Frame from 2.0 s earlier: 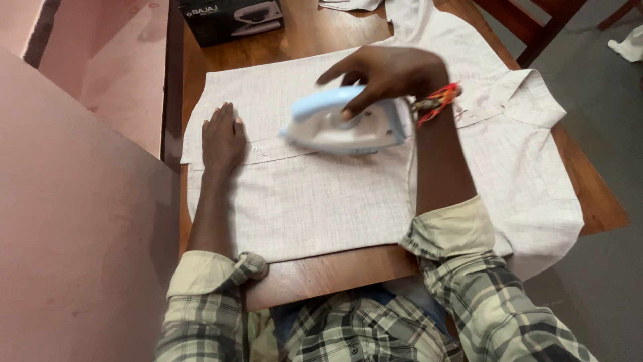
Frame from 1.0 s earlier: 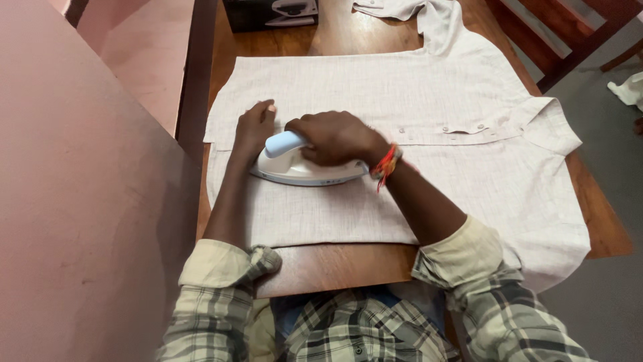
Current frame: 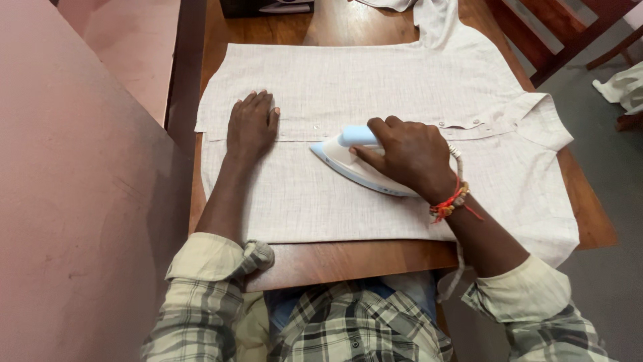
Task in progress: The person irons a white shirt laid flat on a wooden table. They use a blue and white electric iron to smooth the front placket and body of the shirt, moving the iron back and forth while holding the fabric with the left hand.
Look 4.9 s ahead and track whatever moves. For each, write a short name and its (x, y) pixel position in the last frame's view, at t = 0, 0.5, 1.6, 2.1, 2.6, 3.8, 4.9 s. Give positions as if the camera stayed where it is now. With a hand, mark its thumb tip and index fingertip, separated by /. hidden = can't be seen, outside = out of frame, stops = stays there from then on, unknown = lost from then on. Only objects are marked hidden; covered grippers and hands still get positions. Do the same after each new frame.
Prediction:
blue and white electric iron: (370, 163) (408, 171) (484, 183) (514, 182) (512, 171) (297, 218) (358, 218)
left hand: (275, 110)/(269, 96) (277, 110)/(271, 98) (278, 111)/(271, 99) (279, 112)/(272, 100) (280, 112)/(273, 99) (254, 105)/(248, 97) (267, 117)/(253, 101)
right hand: (356, 153)/(376, 135) (396, 158)/(415, 139) (476, 170)/(501, 151) (504, 165)/(537, 162) (503, 150)/(539, 147) (275, 217)/(294, 191) (353, 221)/(361, 192)

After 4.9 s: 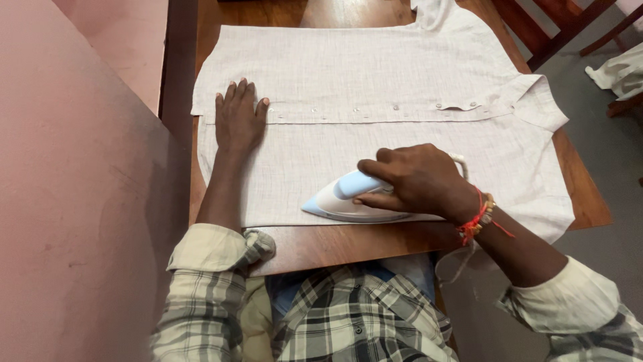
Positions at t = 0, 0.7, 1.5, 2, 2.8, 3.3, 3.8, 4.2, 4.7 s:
blue and white electric iron: (364, 198) (411, 149) (474, 150) (482, 149) (513, 169) (525, 149) (516, 136) (430, 127) (289, 185)
left hand: (265, 100)/(250, 84) (266, 99)/(250, 83) (268, 99)/(252, 81) (269, 99)/(252, 82) (270, 99)/(254, 82) (271, 98)/(254, 82) (266, 94)/(254, 76) (245, 81)/(234, 72) (223, 79)/(230, 101)
right hand: (360, 201)/(366, 172) (401, 137)/(422, 120) (461, 130)/(495, 125) (475, 134)/(500, 120) (505, 150)/(531, 152) (521, 118)/(556, 122) (513, 105)/(551, 109) (414, 105)/(446, 96) (260, 176)/(288, 153)

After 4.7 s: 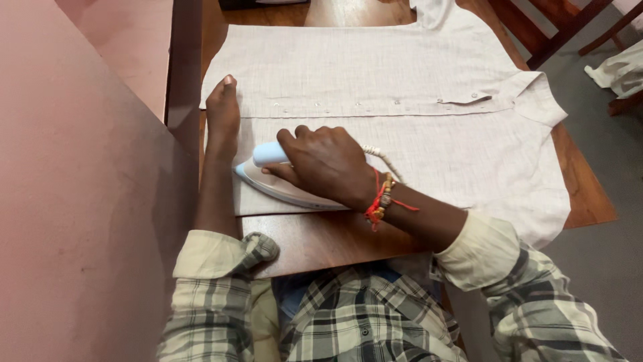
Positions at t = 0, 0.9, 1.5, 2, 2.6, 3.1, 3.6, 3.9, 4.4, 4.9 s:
blue and white electric iron: (293, 179) (322, 154) (365, 170) (405, 169) (455, 166) (502, 163) (520, 140) (530, 135) (424, 154) (286, 179)
left hand: (228, 77)/(234, 99) (261, 101)/(244, 86) (262, 103)/(244, 87) (262, 103)/(244, 88) (263, 102)/(244, 87) (263, 102)/(246, 87) (268, 110)/(248, 91) (275, 116)/(256, 97) (250, 90)/(253, 95) (227, 82)/(237, 85)
right hand: (265, 170)/(293, 148) (306, 143)/(330, 126) (353, 163)/(372, 142) (397, 158)/(417, 140) (449, 156)/(474, 142) (494, 139)/(531, 136) (516, 116)/(554, 116) (526, 110)/(561, 107) (408, 144)/(432, 115) (259, 158)/(281, 146)

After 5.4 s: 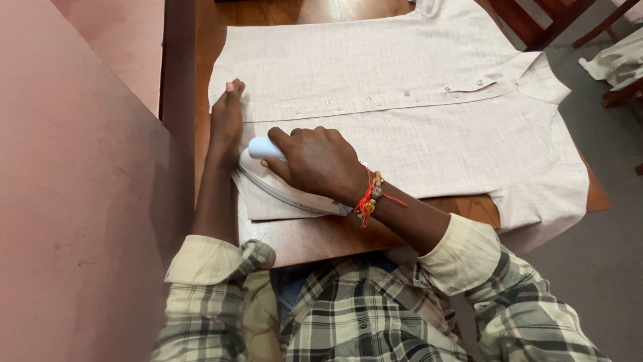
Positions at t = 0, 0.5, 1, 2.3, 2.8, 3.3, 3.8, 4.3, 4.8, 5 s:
blue and white electric iron: (288, 179) (306, 165) (336, 159) (429, 151) (467, 152) (485, 153) (497, 149) (532, 133) (529, 116) (529, 111)
left hand: (229, 83)/(238, 82) (260, 106)/(251, 91) (268, 116)/(252, 97) (265, 116)/(248, 98) (268, 117)/(250, 98) (269, 116)/(251, 98) (269, 116)/(250, 97) (270, 116)/(253, 96) stops
right hand: (264, 164)/(280, 147) (284, 140)/(305, 131) (324, 133)/(343, 127) (425, 125)/(446, 116) (465, 121)/(487, 120) (484, 124)/(509, 124) (499, 119)/(524, 122) (534, 100)/(560, 107) (534, 81)/(561, 85) (533, 79)/(561, 82)

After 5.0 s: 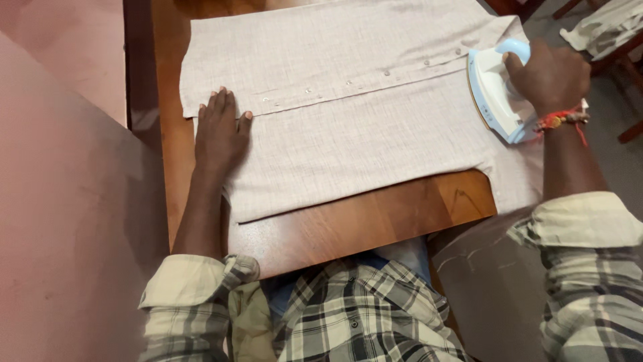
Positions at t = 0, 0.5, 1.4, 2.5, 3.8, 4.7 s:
blue and white electric iron: (505, 92) (453, 107) (259, 180) (294, 169) (420, 144) (495, 130)
left hand: (248, 114)/(227, 91) (245, 105)/(228, 90) (186, 93)/(197, 91) (249, 144)/(233, 124) (254, 146)/(230, 123) (255, 147)/(231, 124)
right hand: (508, 59)/(535, 60) (448, 82)/(466, 65) (225, 151)/(239, 125) (290, 144)/(283, 119) (437, 119)/(430, 96) (522, 101)/(518, 86)

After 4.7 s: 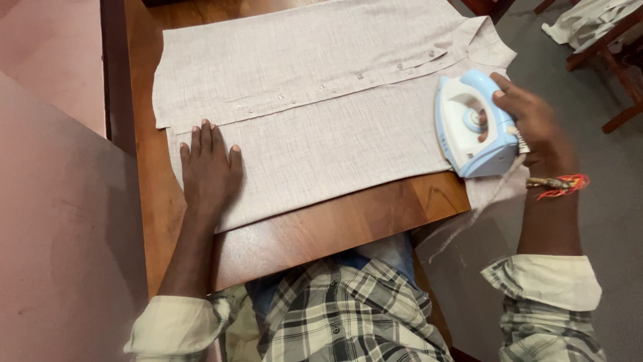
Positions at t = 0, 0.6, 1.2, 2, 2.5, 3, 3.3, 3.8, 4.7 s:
blue and white electric iron: (474, 124) (502, 118) (308, 159) (352, 148) (417, 129) (460, 112) (477, 103) (354, 123) (302, 138)
left hand: (235, 148)/(210, 126) (234, 149)/(209, 126) (226, 147)/(206, 126) (227, 149)/(204, 127) (226, 149)/(203, 128) (227, 149)/(205, 128) (227, 149)/(205, 127) (254, 100)/(235, 78) (246, 104)/(239, 82)
right hand: (499, 94)/(495, 79) (530, 87)/(528, 74) (314, 130)/(302, 105) (357, 121)/(347, 99) (433, 101)/(425, 84) (483, 85)/(480, 71) (502, 70)/(506, 60) (363, 97)/(357, 74) (299, 108)/(293, 87)

